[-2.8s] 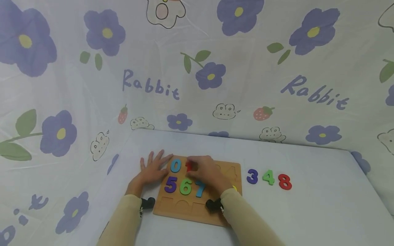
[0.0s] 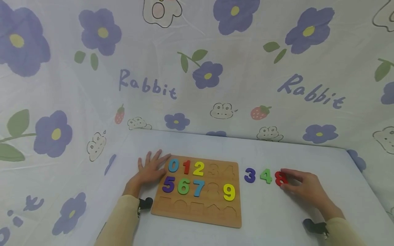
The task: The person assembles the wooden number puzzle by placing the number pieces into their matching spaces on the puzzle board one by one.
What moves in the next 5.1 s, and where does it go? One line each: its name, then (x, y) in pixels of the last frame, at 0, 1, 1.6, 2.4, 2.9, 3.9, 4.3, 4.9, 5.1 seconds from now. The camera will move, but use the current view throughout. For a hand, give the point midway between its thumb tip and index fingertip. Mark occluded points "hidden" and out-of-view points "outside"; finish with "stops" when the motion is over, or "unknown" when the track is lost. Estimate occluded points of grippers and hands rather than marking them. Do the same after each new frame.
red number 8 piece: (281, 179) (255, 180) (229, 182) (214, 190) stops
right hand: (276, 174) (252, 174) (228, 175) (213, 183) (213, 183) (255, 171) (271, 172) (277, 173) (275, 173)

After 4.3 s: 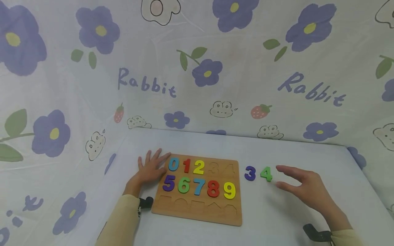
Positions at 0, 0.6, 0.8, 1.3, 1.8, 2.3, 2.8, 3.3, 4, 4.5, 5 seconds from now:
green number 4 piece: (267, 174) (267, 174) (267, 174) (267, 174) (266, 174) (266, 173) (266, 173) (253, 169) (234, 168) (229, 172) (228, 171)
right hand: (272, 171) (277, 172) (275, 171) (269, 170) (265, 169) (264, 169) (265, 168) (253, 165) (235, 164) (231, 166) (229, 167)

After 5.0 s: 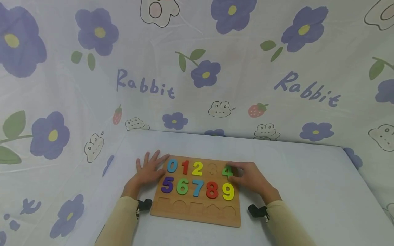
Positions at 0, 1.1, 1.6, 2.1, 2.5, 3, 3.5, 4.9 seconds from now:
purple number 3 piece: (248, 174) (248, 174) (248, 174) (248, 174) (248, 174) (248, 174) (248, 174) (241, 166)
right hand: (227, 167) (244, 162) (256, 166) (264, 169) (262, 170) (256, 168) (251, 167) (240, 161)

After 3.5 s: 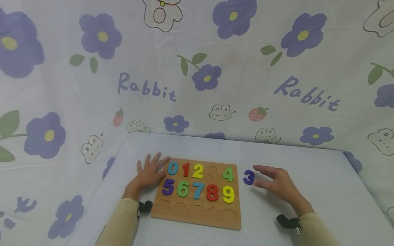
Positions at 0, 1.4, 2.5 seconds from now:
purple number 3 piece: (249, 177) (242, 169) (214, 171)
right hand: (251, 170) (240, 164) (213, 166)

